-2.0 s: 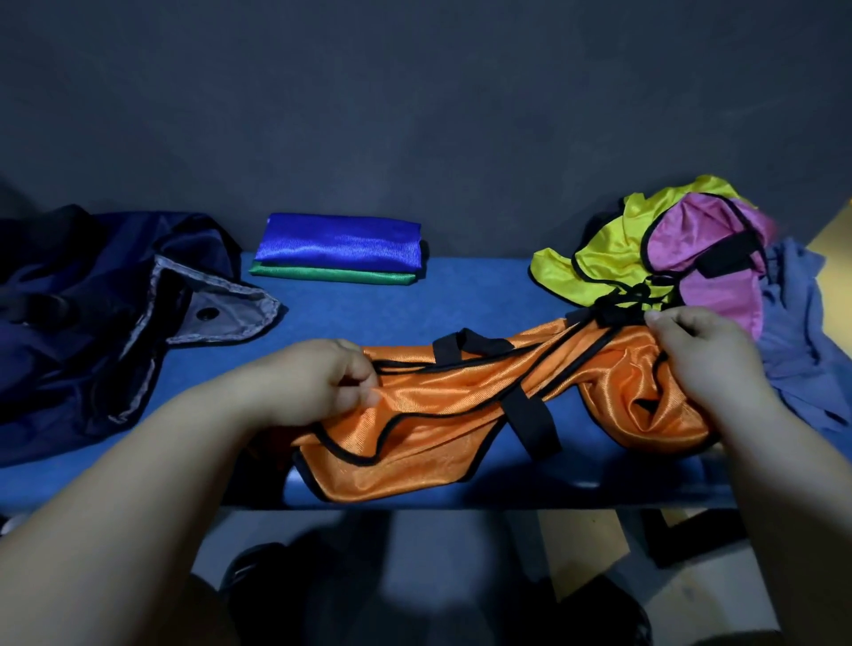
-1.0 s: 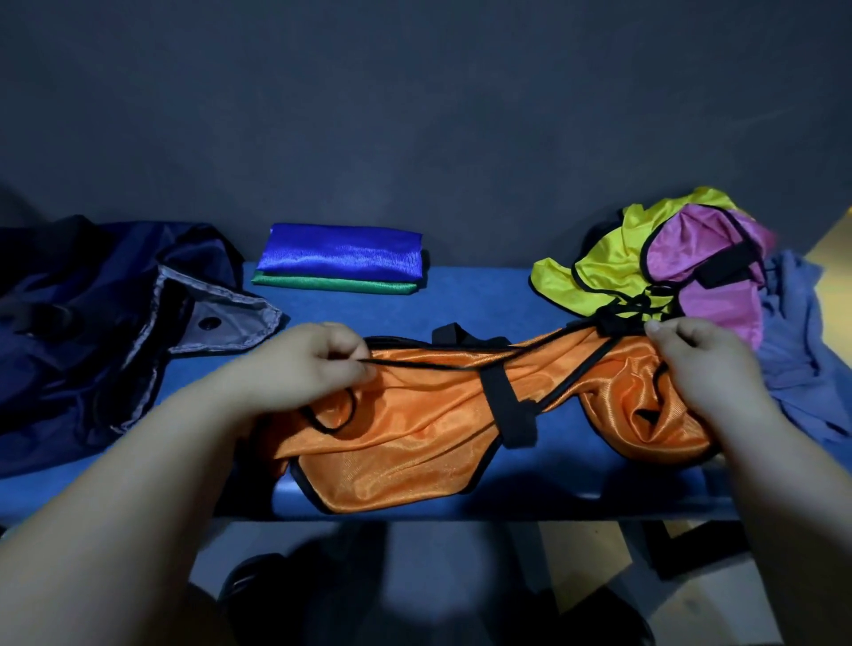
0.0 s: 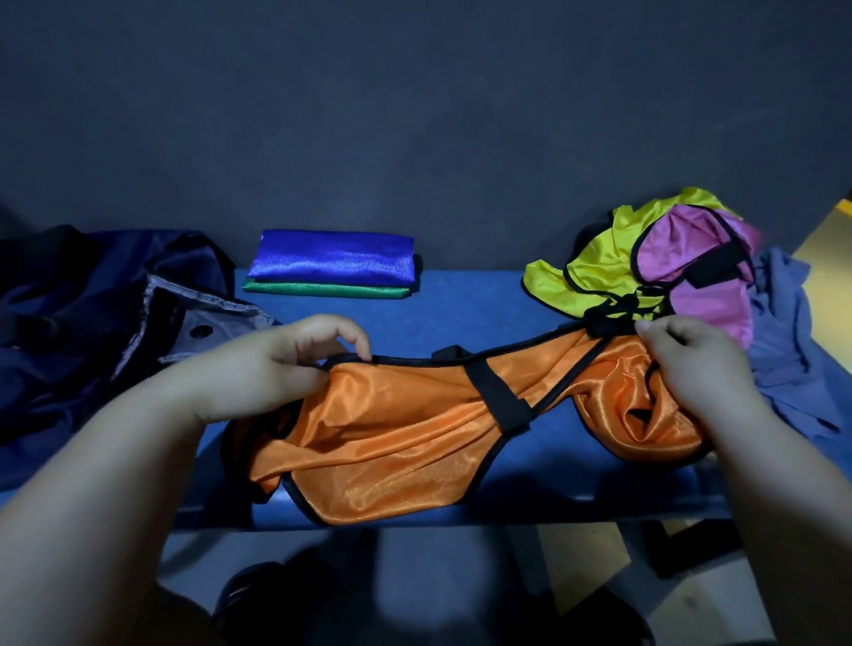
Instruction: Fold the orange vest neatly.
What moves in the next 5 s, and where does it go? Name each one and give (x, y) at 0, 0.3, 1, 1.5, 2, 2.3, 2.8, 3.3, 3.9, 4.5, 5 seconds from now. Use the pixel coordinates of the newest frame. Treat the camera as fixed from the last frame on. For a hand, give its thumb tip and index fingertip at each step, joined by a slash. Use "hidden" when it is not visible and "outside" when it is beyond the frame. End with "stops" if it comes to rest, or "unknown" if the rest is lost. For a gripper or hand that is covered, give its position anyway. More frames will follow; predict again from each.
orange vest with black trim: (459, 416) (464, 410) (469, 412) (476, 411) (492, 396) (492, 396) (490, 388) (444, 355) (369, 477) (415, 423) (439, 438)
left hand: (344, 384)/(364, 380) (376, 397)/(371, 415) (370, 412)/(372, 397) (411, 439)/(400, 432) (380, 413)/(399, 417) (424, 469)/(400, 423) (392, 348)/(357, 390) (256, 259)/(193, 291) outside (229, 328)/(246, 312) (451, 385)/(444, 353)
right hand: (635, 320)/(632, 339) (637, 320)/(634, 339) (639, 320)/(635, 340) (636, 319)/(634, 342) (636, 320)/(632, 342) (637, 321)/(633, 343) (640, 322)/(635, 343) (655, 282)/(654, 298) (691, 252)/(706, 314) (524, 315)/(537, 330) (662, 337)/(633, 298)

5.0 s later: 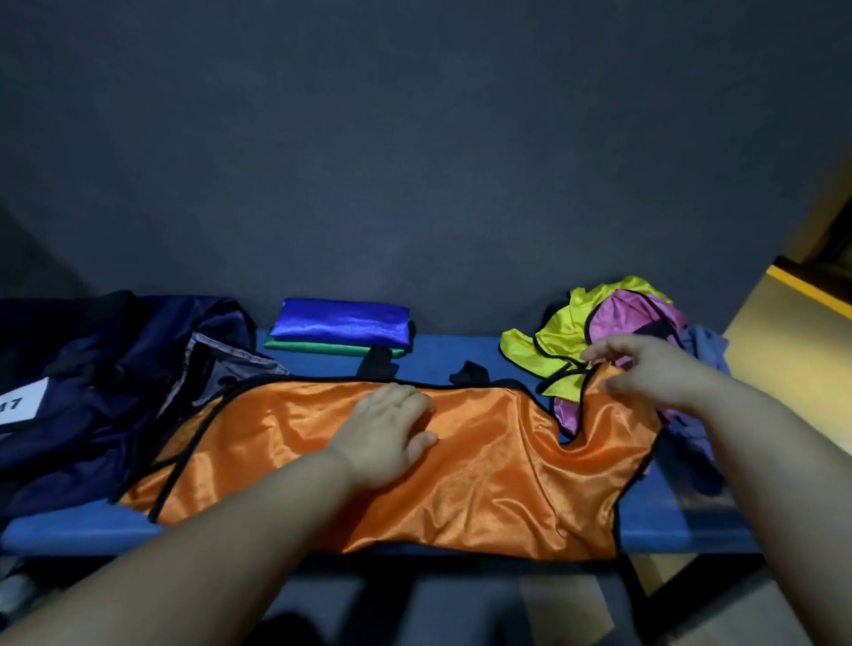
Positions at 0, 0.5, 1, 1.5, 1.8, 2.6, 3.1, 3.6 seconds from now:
orange vest with black trim: (426, 477) (444, 455) (433, 445) (436, 437) (427, 450) (405, 428) (386, 433) (392, 439)
left hand: (437, 430)/(432, 404) (472, 461)/(453, 399) (576, 448)/(564, 403) (610, 462)/(584, 398) (634, 500)/(610, 427) (507, 327)/(527, 365) (503, 407)/(486, 351) (491, 416)/(504, 386)
right hand: (605, 394)/(582, 362) (669, 376)/(696, 353) (661, 418)/(676, 435) (669, 393)/(684, 401) (671, 416)/(680, 421) (532, 385)/(540, 340) (569, 452)/(580, 452) (609, 510)/(584, 479)

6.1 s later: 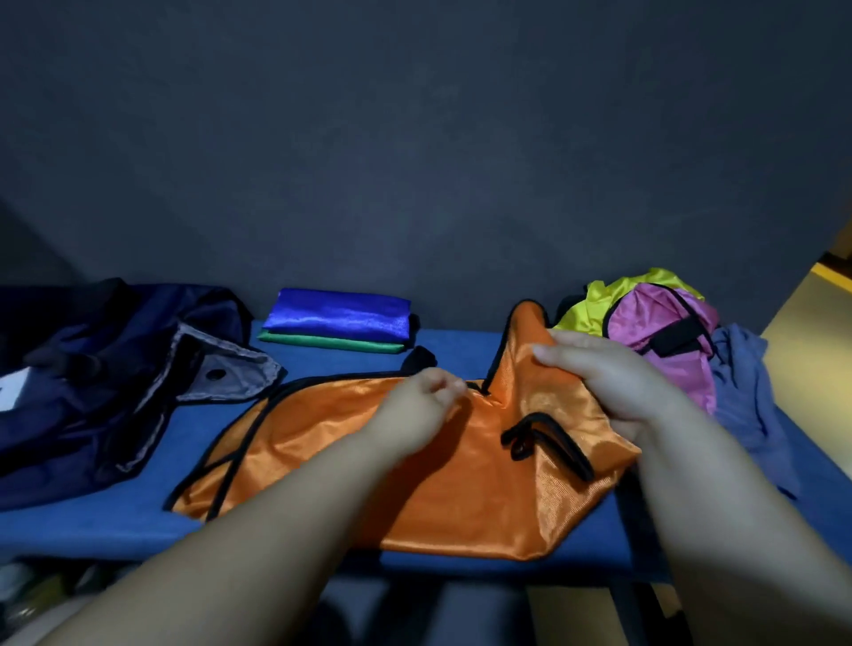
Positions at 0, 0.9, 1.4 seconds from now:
orange vest with black trim: (433, 473) (374, 461) (383, 470)
left hand: (462, 377)/(465, 388) (328, 407)/(328, 345) (375, 474)/(376, 416)
right hand: (526, 356)/(514, 350) (415, 382)/(405, 363) (402, 399)/(383, 378)

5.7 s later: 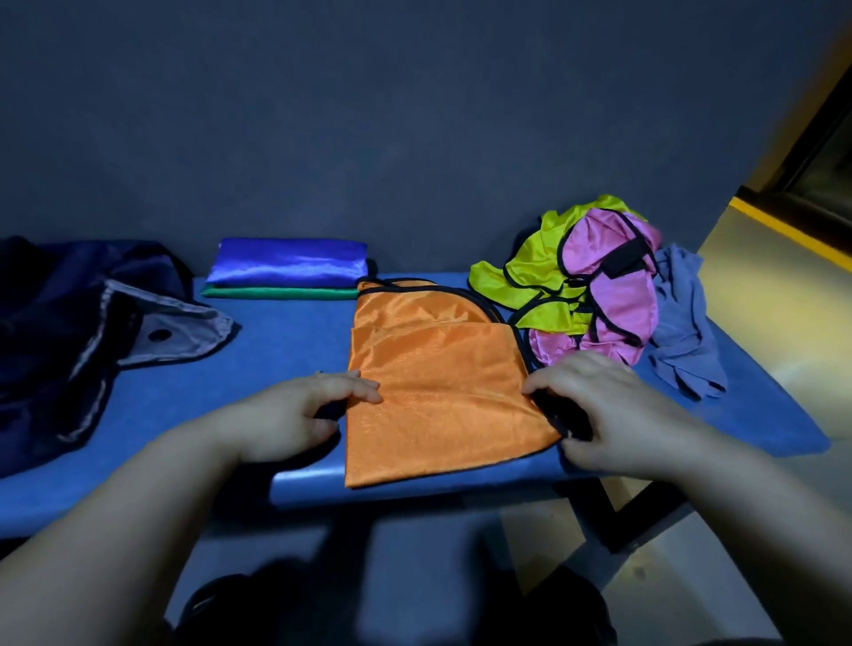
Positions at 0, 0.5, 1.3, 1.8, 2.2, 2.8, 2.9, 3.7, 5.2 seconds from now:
orange vest with black trim: (442, 389) (434, 370) (423, 350) (413, 355) (410, 360) (421, 364) (423, 363) (431, 367) (408, 395)
left hand: (336, 424)/(382, 399) (361, 384)/(375, 377) (339, 328)/(341, 352) (340, 373)/(320, 334) (338, 387)/(321, 350) (337, 401)/(328, 341) (346, 396)/(324, 330) (347, 373)/(347, 339) (365, 377)/(355, 328)
right hand: (563, 445)/(520, 394) (522, 421)/(509, 395) (509, 260)/(521, 235) (489, 388)/(528, 384) (480, 419)/(508, 410) (507, 411)/(531, 390) (493, 381)/(524, 360) (525, 325)/(538, 340) (454, 411)/(496, 407)

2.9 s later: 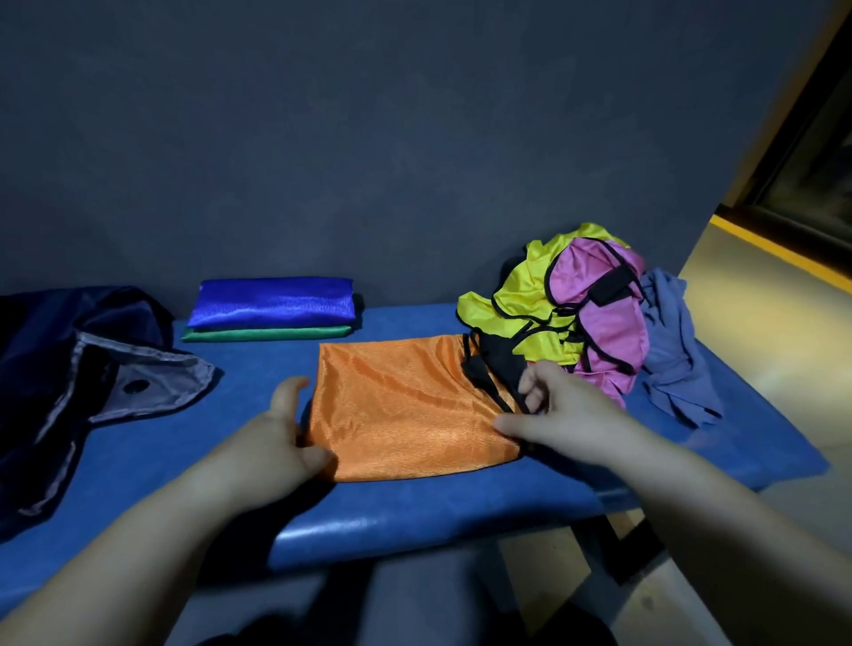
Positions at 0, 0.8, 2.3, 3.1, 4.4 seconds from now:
orange vest with black trim: (415, 406) (424, 408) (401, 441) (401, 453) (403, 456)
left hand: (336, 445)/(311, 375) (336, 421)/(336, 383) (355, 427)/(344, 370) (386, 458)/(391, 395) (386, 459)/(391, 396)
right hand: (489, 422)/(518, 399) (518, 360)/(531, 373) (450, 456)/(493, 449) (507, 499)/(499, 485) (522, 501)/(519, 493)

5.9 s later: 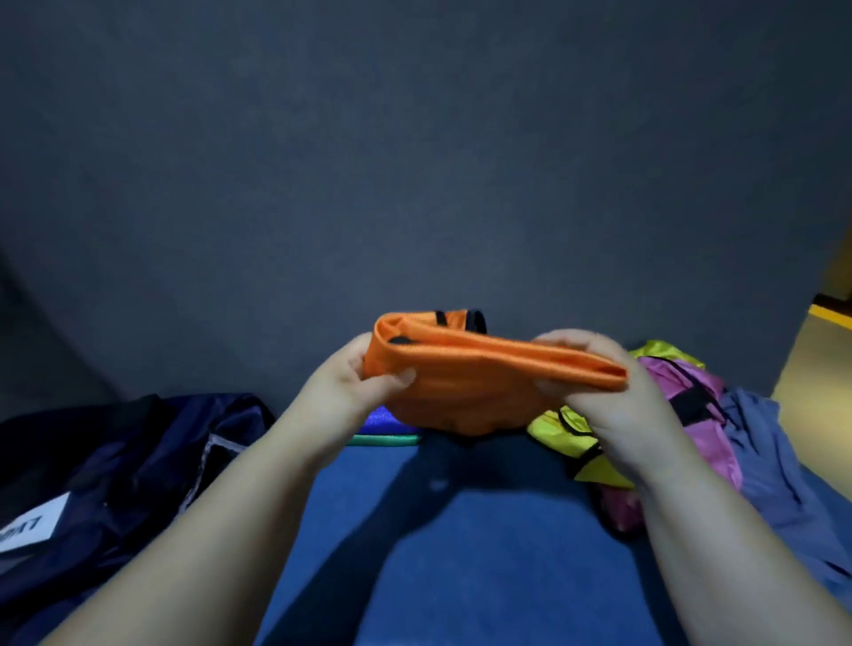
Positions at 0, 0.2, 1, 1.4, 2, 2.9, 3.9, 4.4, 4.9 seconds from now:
orange vest with black trim: (482, 373) (479, 506) (481, 539) (485, 539) (473, 544) (481, 536) (483, 552) stops
left hand: (411, 377)/(419, 347) (412, 540)/(429, 494) (423, 533)/(413, 506) (435, 570)/(464, 557) (457, 610)/(461, 526) (420, 583)/(423, 544) (481, 560)/(476, 504) (472, 565)/(466, 499) (450, 570)/(444, 501)

